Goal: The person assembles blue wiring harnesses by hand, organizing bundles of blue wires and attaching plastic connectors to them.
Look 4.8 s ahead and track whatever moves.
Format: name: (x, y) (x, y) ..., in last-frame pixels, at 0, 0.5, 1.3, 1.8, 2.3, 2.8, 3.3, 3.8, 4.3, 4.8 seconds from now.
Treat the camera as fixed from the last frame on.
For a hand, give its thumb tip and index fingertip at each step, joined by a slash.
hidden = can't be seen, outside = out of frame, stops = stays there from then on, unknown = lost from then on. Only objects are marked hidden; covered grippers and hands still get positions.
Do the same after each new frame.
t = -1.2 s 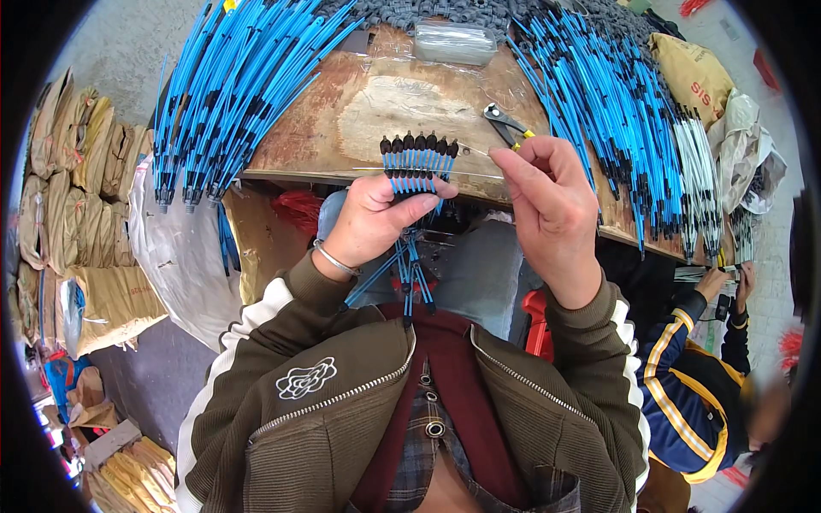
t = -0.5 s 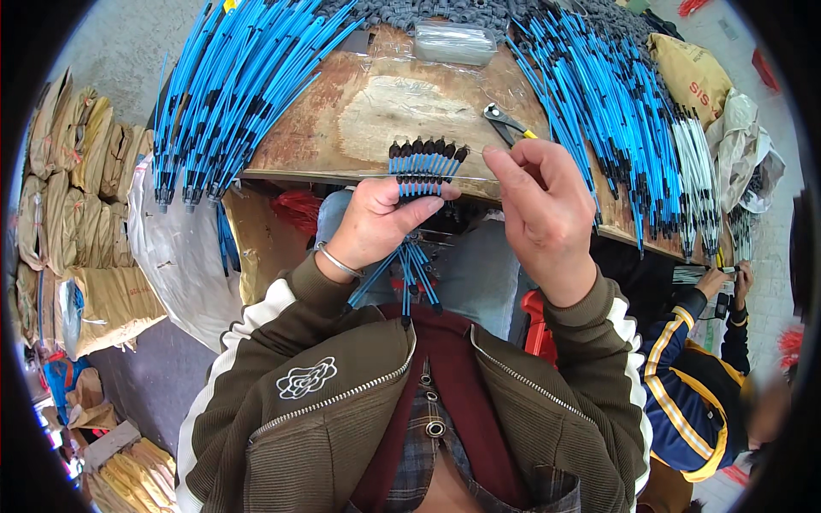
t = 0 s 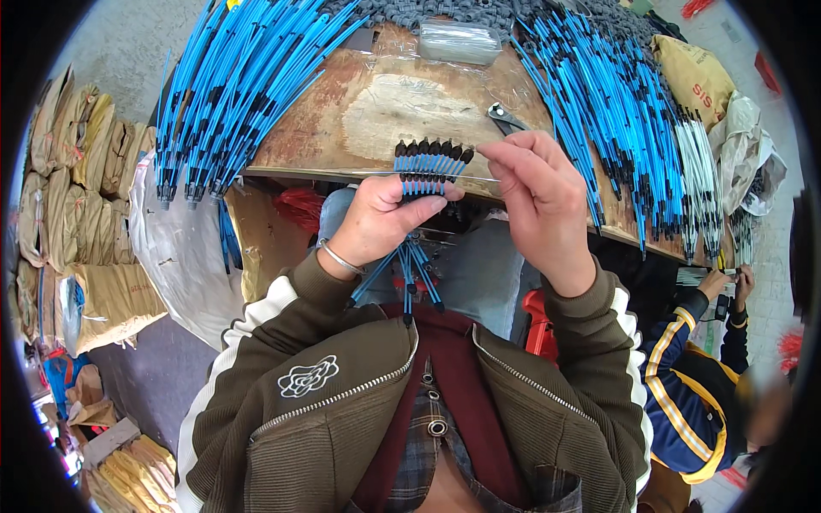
bundle of blue rods with black connectors: (422, 191) (412, 191) (405, 197) (399, 202) (388, 212) (385, 217) (390, 216) (390, 202) (386, 149) (403, 262)
thin metal wire: (478, 149) (458, 145) (434, 145) (417, 155) (397, 170) (379, 179) (389, 178) (409, 153) (415, 224) (422, 301)
right hand: (497, 167)/(487, 147) (485, 159)/(472, 142) (462, 158)/(452, 139) (445, 172)/(435, 150) (422, 183)/(413, 164) (414, 193)/(396, 169) (413, 189)/(401, 169) (477, 162)/(477, 145) (541, 129)/(549, 98) (540, 69)/(540, 57)

